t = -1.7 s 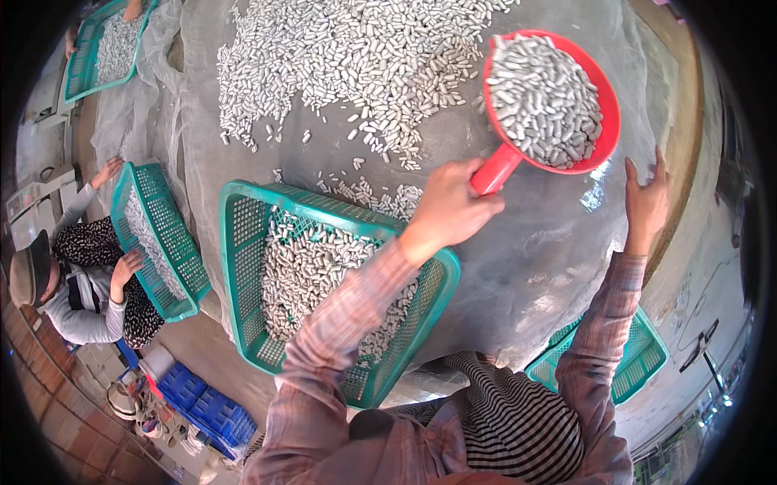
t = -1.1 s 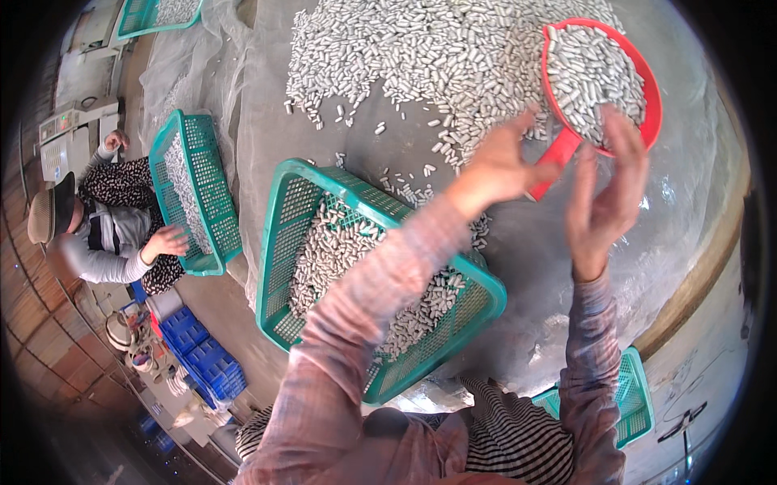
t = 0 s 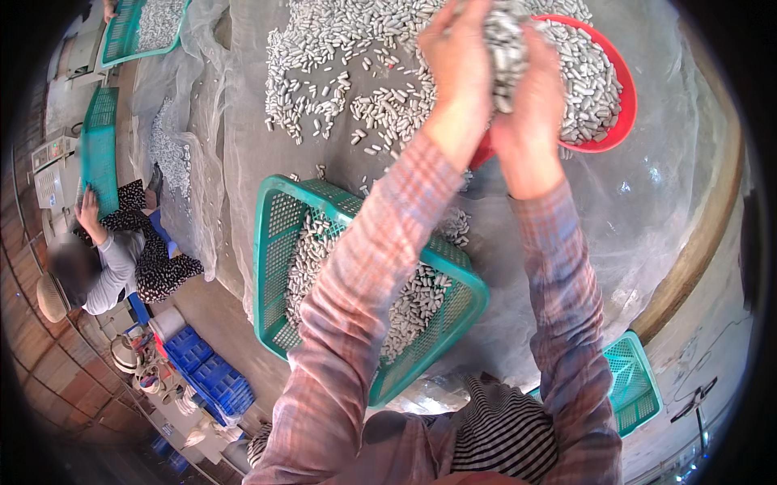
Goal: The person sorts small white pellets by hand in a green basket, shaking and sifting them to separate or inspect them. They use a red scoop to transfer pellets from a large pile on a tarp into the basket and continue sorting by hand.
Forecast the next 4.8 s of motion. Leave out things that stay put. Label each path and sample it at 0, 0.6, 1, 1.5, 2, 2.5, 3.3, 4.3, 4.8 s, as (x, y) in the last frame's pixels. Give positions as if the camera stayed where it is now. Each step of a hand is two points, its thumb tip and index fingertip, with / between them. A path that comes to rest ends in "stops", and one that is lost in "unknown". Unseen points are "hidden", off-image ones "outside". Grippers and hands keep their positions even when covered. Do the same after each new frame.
green plastic basket of white pellets: (362, 289) (362, 289) (362, 289) (350, 289) (353, 277) (408, 214) (465, 201) (445, 210) (444, 214)
left hand: outside (451, 38)/(465, 17) (291, 225)/(292, 196) (318, 362)/(294, 351) (252, 305)/(233, 280) (253, 265)/(252, 256) (239, 241)/(232, 237) (227, 219)/(228, 222) (225, 213)/(226, 216)
right hand: (533, 34)/(517, 22) (597, 80)/(605, 48) (447, 236)/(445, 205) (417, 245)/(417, 218) (515, 288)/(523, 279) (522, 277)/(553, 267) (552, 252)/(589, 262) (529, 258)/(573, 264) (528, 260)/(571, 269)

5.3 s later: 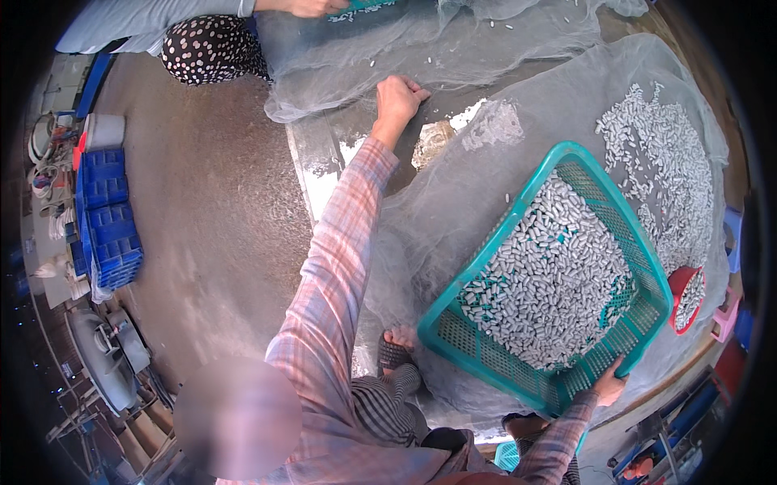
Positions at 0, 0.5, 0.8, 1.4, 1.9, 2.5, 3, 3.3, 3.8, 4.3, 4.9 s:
green plastic basket of white pellets: (548, 276) (545, 277) (545, 277) (535, 280) (582, 298) (601, 317) (591, 317) (589, 313) (595, 353) (597, 356) (590, 340)
left hand: (425, 91)/(414, 94) (429, 61)/(419, 61) (521, 107)/(507, 100) (576, 275)/(602, 246) (585, 317)/(609, 297) (583, 291)/(599, 263) (549, 262)/(572, 234) (557, 368)/(582, 352) (585, 274)/(592, 238) (519, 288)/(549, 270) (495, 306)/(526, 294)
right hand: (623, 353)/(623, 370) (620, 354)/(621, 371) (619, 356)/(622, 374) (609, 364)/(611, 360) (611, 357)/(618, 350) (614, 360)/(634, 347) (613, 361)/(630, 348) (622, 360)/(633, 345) (631, 383)/(644, 368) (633, 397)/(648, 384) (631, 393)/(645, 379)

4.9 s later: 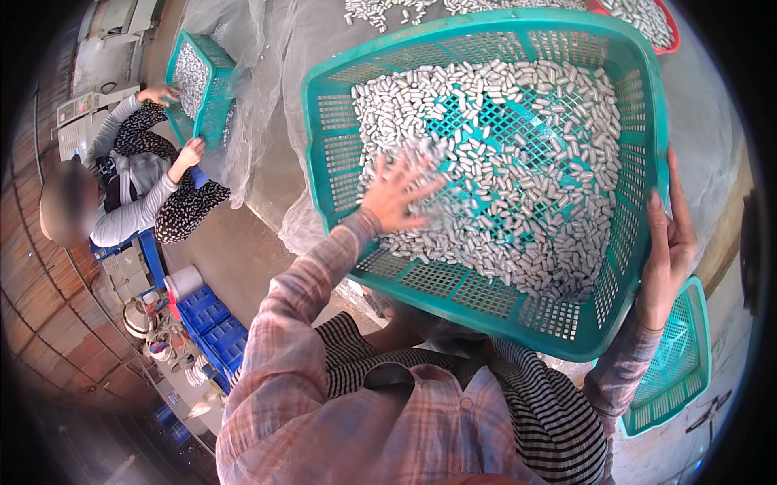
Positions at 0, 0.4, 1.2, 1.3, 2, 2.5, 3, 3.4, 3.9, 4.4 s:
green plastic basket of white pellets: (488, 170) (487, 171) (493, 165) (493, 158) (487, 173) (483, 175) (472, 168) (481, 161) (482, 162) (489, 163)
left hand: (430, 212)/(445, 181) (551, 121)/(537, 89) (527, 298)/(564, 265) (476, 234)/(496, 197) (462, 170)/(460, 128) (445, 222)/(456, 182) (596, 233)/(609, 198) (448, 107)/(414, 79) (453, 217)/(476, 182) (458, 231)/(478, 203)
right hand: (651, 191)/(664, 153) (642, 187)/(654, 145) (653, 186)/(667, 136) (653, 162)/(667, 122) (646, 178)/(665, 137) (645, 197)/(662, 158) (639, 176)/(658, 133) (632, 144)/(646, 105) (635, 173)/(644, 135) (639, 167)/(653, 131)

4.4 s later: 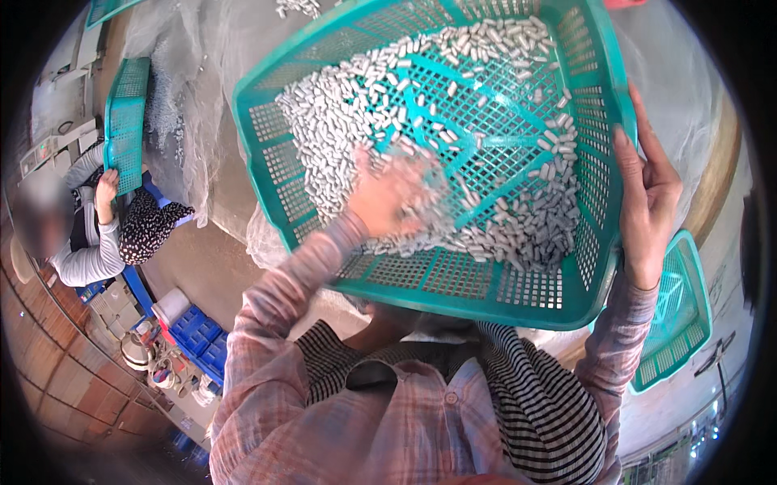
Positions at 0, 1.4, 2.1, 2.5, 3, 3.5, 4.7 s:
green plastic basket of white pellets: (439, 145) (414, 146) (357, 159) (335, 158) (294, 188) (375, 150) (375, 146)
left hand: (423, 219)/(441, 186) (382, 201)/(389, 162) (270, 251)/(252, 190) (260, 241)/(248, 187) (273, 231)/(249, 176) (302, 192)/(285, 160) (302, 194)/(287, 164)
right hand: (619, 128)/(629, 85) (590, 124)/(598, 95) (484, 103)/(500, 69) (307, 197)/(290, 165) (350, 126)/(337, 90) (375, 183)/(355, 154) (370, 116)/(371, 88)

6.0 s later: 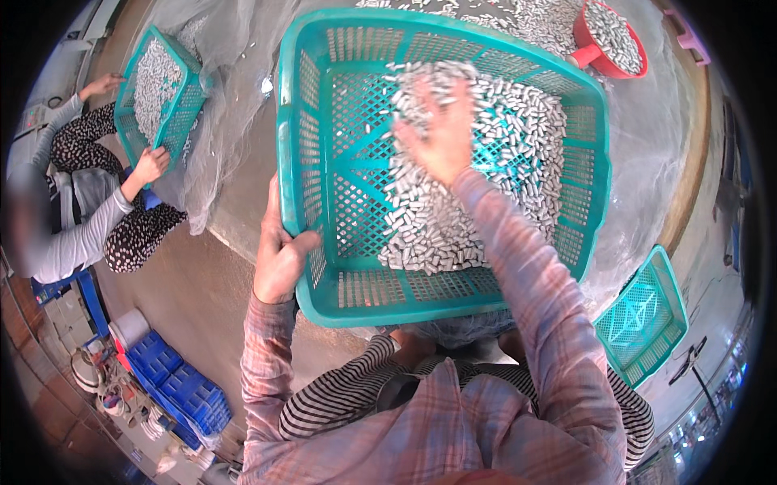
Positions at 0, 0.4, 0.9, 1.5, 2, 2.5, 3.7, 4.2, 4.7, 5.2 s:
green plastic basket of white pellets: (442, 167) (432, 168) (423, 161) (422, 156) (428, 164) (431, 160) (461, 167) (509, 169) (531, 154) (528, 146)
left hand: (316, 241)/(298, 161) (313, 247)/(291, 175) (311, 234)/(289, 167) (309, 231)/(282, 157) (316, 260)/(283, 178) (312, 250)/(285, 173) (333, 197)/(327, 158) (434, 176)/(413, 136) (503, 260)/(534, 228) (549, 239)/(568, 207)
right hand: (400, 135)/(421, 87) (482, 185)/(483, 145) (446, 251)/(426, 219) (433, 250)/(405, 220) (473, 142)/(503, 108) (449, 243)/(426, 219) (587, 189)/(598, 150) (635, 182)/(640, 157) (650, 170)/(654, 142) (643, 155)/(646, 128)

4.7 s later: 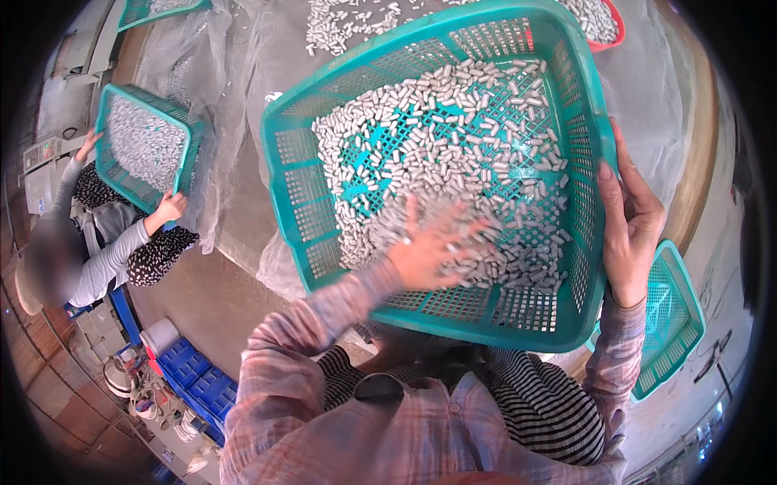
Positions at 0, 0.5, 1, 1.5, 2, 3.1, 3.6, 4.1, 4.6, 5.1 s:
green plastic basket of white pellets: (442, 175) (442, 166) (437, 175) (434, 181) (446, 178) (448, 183) (453, 182) (453, 176) (443, 178) (472, 171)
left hand: (463, 272)/(491, 239) (511, 249)/(529, 213) (534, 221)/(539, 169) (409, 106)/(392, 97) (425, 217)/(430, 179) (498, 277)/(524, 250) (530, 156)/(530, 124) (507, 120)/(491, 79) (406, 185)/(398, 153) (457, 262)/(482, 241)
right hand: (602, 169)/(611, 129) (592, 150)/(599, 113) (595, 146)/(598, 107) (600, 156)/(604, 117) (604, 169)/(612, 135) (603, 167)/(610, 133) (605, 185)/(618, 139) (590, 158)/(597, 123) (598, 157)/(602, 126) (591, 154)/(591, 126)

